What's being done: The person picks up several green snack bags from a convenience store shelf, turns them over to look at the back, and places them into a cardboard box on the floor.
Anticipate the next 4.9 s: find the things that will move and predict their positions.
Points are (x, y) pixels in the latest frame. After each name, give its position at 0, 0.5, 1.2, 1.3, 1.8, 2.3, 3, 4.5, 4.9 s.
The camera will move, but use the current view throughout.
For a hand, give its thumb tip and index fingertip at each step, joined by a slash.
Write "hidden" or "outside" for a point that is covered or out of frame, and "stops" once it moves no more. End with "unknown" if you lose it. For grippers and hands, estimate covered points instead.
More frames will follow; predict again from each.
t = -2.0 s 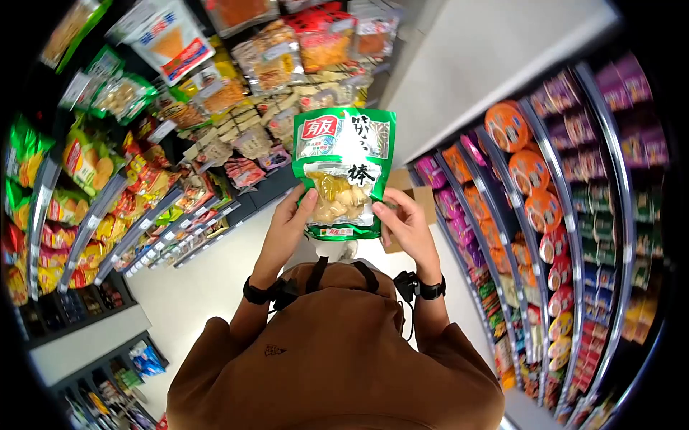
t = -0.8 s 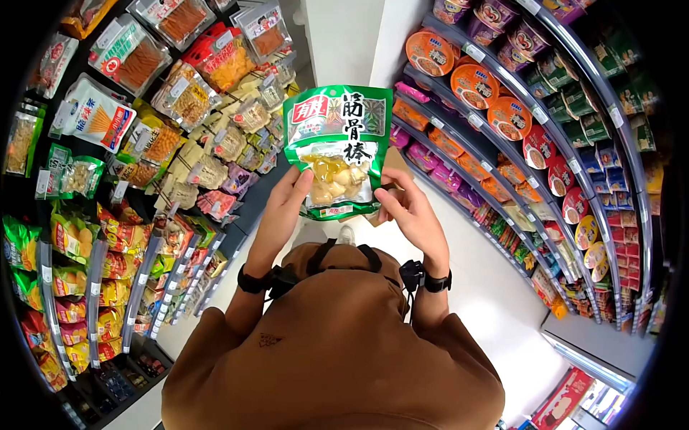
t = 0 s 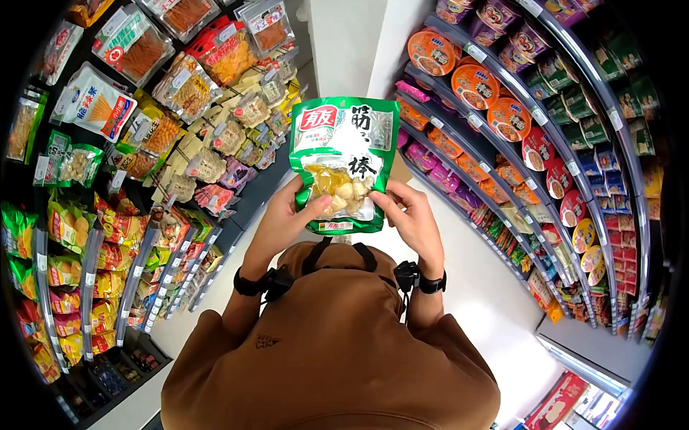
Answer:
green snack bag with clear window: (342, 166) (332, 172) (284, 179) (275, 173) (299, 158) (296, 167) (336, 142) (336, 151) (343, 158)
left hand: (326, 192)/(326, 173) (317, 203)/(316, 183) (282, 213)/(278, 196) (273, 206)/(267, 190) (286, 186)/(283, 164) (273, 181)/(280, 172) (337, 186)/(327, 167) (303, 179)/(306, 169) (317, 179)/(310, 175)
right hand: (373, 194)/(375, 195) (371, 191)/(373, 208) (339, 198)/(335, 192) (342, 195)/(336, 191) (345, 215)/(341, 190) (341, 218)/(333, 190) (335, 218)/(350, 166) (359, 176)/(359, 147) (361, 190)/(363, 165)

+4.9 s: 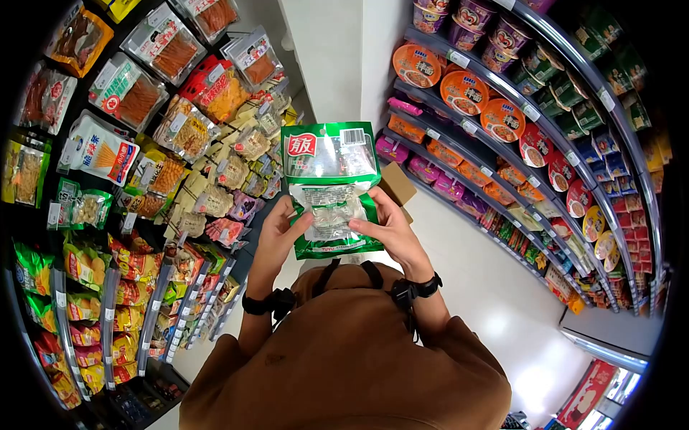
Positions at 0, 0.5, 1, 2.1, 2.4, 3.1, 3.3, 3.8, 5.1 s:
green snack bag with clear window: (332, 191) (326, 196) (326, 206) (327, 222) (336, 221) (385, 193) (377, 175) (328, 165) (466, 246)
left hand: (310, 214)/(304, 211) (303, 218)/(289, 224) (305, 228)/(296, 231) (305, 243)/(295, 244) (313, 240)/(303, 240) (354, 203)/(342, 199) (342, 186)/(333, 180) (297, 175)/(289, 174) (436, 248)/(434, 238)
right hand: (351, 220)/(352, 196) (343, 217)/(344, 200) (341, 224)/(340, 194) (338, 236)/(337, 214) (347, 235)/(346, 214) (388, 214)/(393, 195) (379, 203)/(388, 184) (320, 189)/(336, 176) (471, 274)/(480, 260)

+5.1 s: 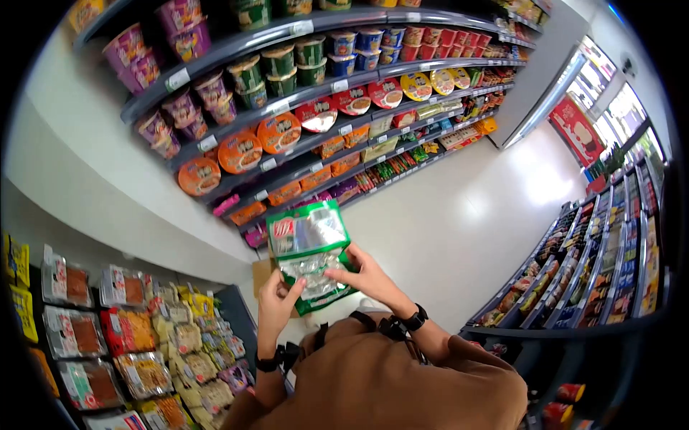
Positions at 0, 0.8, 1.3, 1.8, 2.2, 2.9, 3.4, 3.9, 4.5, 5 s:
green snack bag with clear window: (311, 255) (336, 256) (295, 257) (274, 264) (264, 274) (278, 252) (289, 257) (291, 254) (289, 283) (289, 283)
left hand: (302, 278)/(296, 273) (331, 275)/(324, 267) (252, 280)/(256, 271) (209, 298)/(213, 285) (192, 316)/(197, 304) (214, 318)/(222, 317) (207, 316)/(206, 312) (225, 313)/(226, 307) (231, 318)/(234, 315) (249, 322)/(251, 320)
right hand: (327, 267)/(329, 248) (350, 260)/(346, 245) (301, 272)/(293, 258) (257, 285)/(248, 272) (238, 301)/(231, 289) (227, 314)/(224, 285) (235, 300)/(234, 288) (242, 287)/(241, 282) (272, 296)/(276, 295) (269, 298)/(270, 304)

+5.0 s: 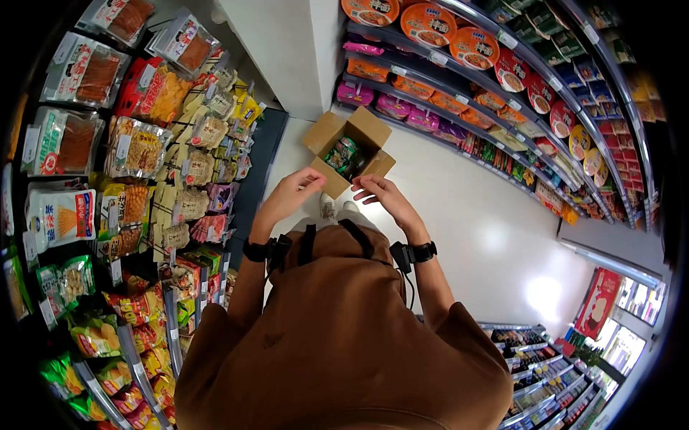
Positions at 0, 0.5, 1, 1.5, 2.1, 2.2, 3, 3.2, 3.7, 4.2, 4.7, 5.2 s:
green snack bag with clear window: (71, 281) (71, 281) (71, 281) (71, 281) (71, 281) (71, 281) (74, 280) (77, 280) (83, 286) (102, 288) (113, 275) (232, 253)
left hand: (321, 180)/(321, 179) (333, 207)/(334, 202) (243, 236)/(247, 230) (159, 277)/(161, 271) (110, 294)/(111, 288) (101, 298)/(100, 293) (91, 294)/(89, 298) (92, 296)/(90, 298) (100, 307)/(98, 307) (122, 314)/(122, 310) (127, 308)/(127, 301) (240, 294)/(235, 285)
right hand: (365, 176)/(354, 181) (340, 201)/(333, 201) (247, 229)/(246, 227) (156, 273)/(157, 270) (106, 277)/(107, 277) (98, 276)/(100, 277) (82, 271)/(71, 259) (83, 267)/(78, 255) (91, 278)/(90, 271) (115, 287)/(115, 280) (132, 286)/(130, 275) (271, 270)/(270, 255)

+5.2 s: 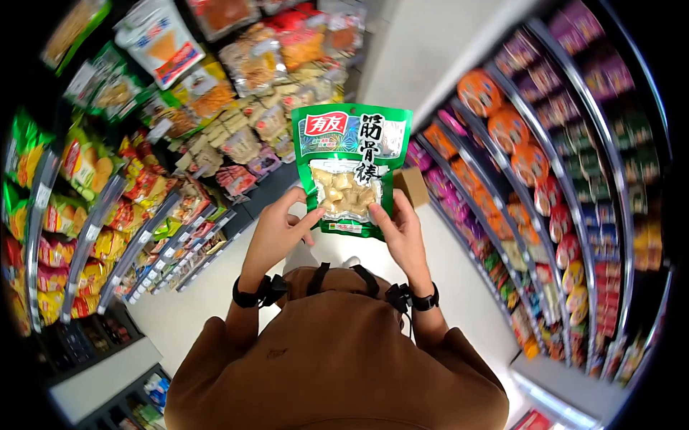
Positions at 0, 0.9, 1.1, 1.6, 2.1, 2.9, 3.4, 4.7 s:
green snack bag with clear window: (349, 171) (472, 285) (462, 279) (436, 263) (461, 276) (475, 275) (449, 273) (453, 274)
left hand: (320, 210)/(314, 203) (455, 285)/(441, 280) (446, 280)/(435, 274) (413, 267)/(404, 266) (444, 281)/(437, 274) (451, 280)/(446, 271) (418, 277)/(413, 276) (435, 292)/(428, 274)
right hand: (372, 202)/(372, 194) (464, 309)/(463, 300) (459, 302)/(459, 288) (444, 293)/(442, 281) (457, 305)/(456, 290) (466, 300)/(468, 290) (449, 298)/(449, 288) (449, 304)/(451, 293)

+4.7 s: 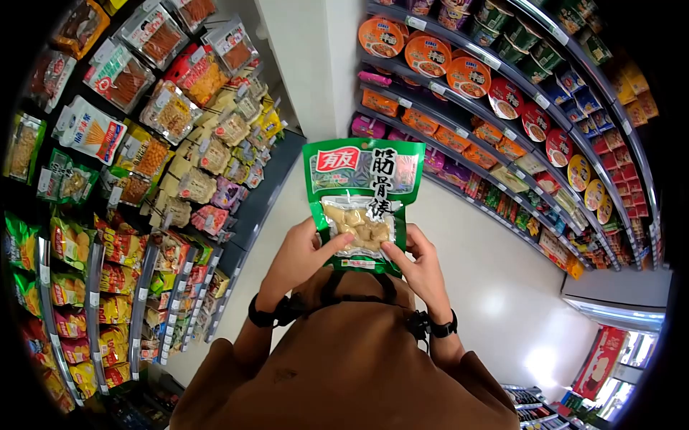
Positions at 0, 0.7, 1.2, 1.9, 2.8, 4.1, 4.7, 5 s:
green snack bag with clear window: (363, 205) (346, 208) (315, 215) (319, 211) (349, 187) (281, 104) (262, 109) (259, 108)
left hand: (350, 234)/(341, 219) (336, 240)/(326, 225) (307, 246)/(298, 232) (307, 242)/(300, 225) (334, 216)/(330, 201) (266, 126)/(270, 116) (247, 133)/(254, 129) (244, 131)/(249, 120)
right hand: (384, 244)/(386, 231) (374, 247)/(377, 233) (346, 251)/(348, 236) (347, 244)/(348, 229) (374, 222)/(375, 206) (291, 131)/(297, 128) (273, 132)/(281, 129) (272, 133)/(280, 127)

